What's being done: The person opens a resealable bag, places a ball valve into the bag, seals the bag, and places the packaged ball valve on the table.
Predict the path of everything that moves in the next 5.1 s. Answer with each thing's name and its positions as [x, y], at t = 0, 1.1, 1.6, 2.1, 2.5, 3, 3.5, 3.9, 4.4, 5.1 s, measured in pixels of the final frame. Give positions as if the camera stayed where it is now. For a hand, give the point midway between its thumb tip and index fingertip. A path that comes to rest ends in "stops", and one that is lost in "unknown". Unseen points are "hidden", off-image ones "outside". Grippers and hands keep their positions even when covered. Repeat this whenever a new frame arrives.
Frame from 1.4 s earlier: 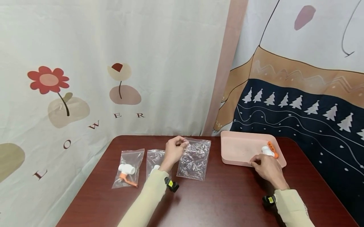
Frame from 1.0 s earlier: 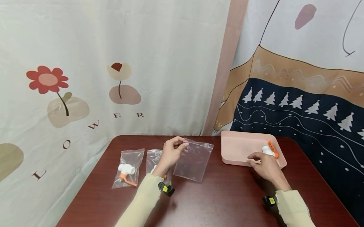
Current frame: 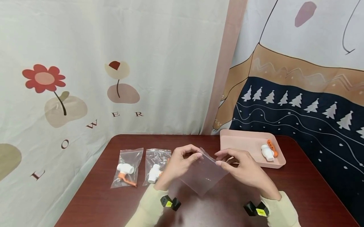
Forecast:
clear resealable plastic bag: [204, 173] [209, 173] [209, 173] [210, 172] [207, 167] [206, 167] [203, 166] stops
left hand: [197, 155] [198, 155] [205, 163] [205, 168] [202, 163] [201, 165] [192, 167] [184, 165] [183, 162] [190, 161]
right hand: [212, 160] [207, 165] [204, 167] [204, 164] [203, 161] [203, 163] [209, 163] [213, 162] stops

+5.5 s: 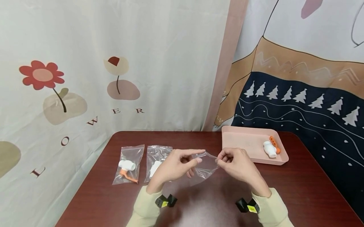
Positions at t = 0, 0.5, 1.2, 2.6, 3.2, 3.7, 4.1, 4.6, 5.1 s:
clear resealable plastic bag: [202, 167] [200, 168] [195, 164] stops
white ball valve with orange handle: [271, 148] [271, 148] [271, 148] hidden [269, 148] [266, 148] [265, 149] [260, 148] [256, 145]
left hand: [199, 158] [193, 150] [188, 148] stops
right hand: [214, 162] [210, 157] [226, 144] [261, 150] [263, 154] [260, 153] [258, 152] [254, 147] [251, 142]

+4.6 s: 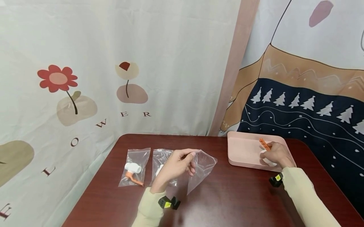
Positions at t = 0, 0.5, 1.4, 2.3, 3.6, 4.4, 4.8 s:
clear resealable plastic bag: [200, 170] [200, 170] [202, 170] [204, 173] [205, 179] stops
white ball valve with orange handle: [267, 154] [263, 151] [255, 144] [238, 145] [215, 162] [213, 166] [214, 168]
left hand: [194, 153] [194, 153] [196, 153] [200, 157] [204, 159] stops
right hand: [260, 152] [258, 147] [251, 139] [236, 142] [211, 159] [207, 165] [206, 166]

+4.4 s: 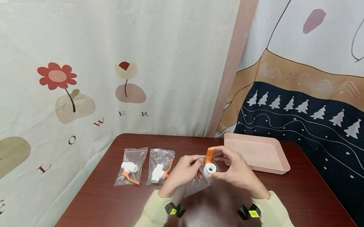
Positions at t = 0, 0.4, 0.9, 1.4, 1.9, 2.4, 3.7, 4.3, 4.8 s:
clear resealable plastic bag: [198, 179] [201, 177] [206, 173] [207, 178] [208, 174] [209, 176] [208, 173] [205, 170] [205, 169]
white ball valve with orange handle: [210, 165] [210, 167] [209, 169] [205, 182] [206, 178] [209, 183] [207, 178] [204, 176] [203, 175]
left hand: [202, 160] [201, 160] [201, 160] [200, 161] [201, 157] [201, 160] [197, 166] [193, 159] [192, 157]
right hand: [204, 165] [203, 166] [202, 169] [205, 167] [206, 175] [208, 174] [218, 165] [217, 162] [217, 160]

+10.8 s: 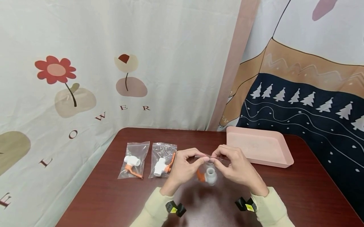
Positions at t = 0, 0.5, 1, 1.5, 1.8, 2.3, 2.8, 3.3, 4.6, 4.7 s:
left hand: [204, 159] [203, 158] [200, 156] [196, 154] [195, 153] [195, 153] [202, 156] [205, 156] [196, 153] [195, 152]
right hand: [207, 161] [210, 161] [211, 160] [215, 160] [216, 160] [220, 160] [211, 163] [204, 161] [218, 161] [219, 161]

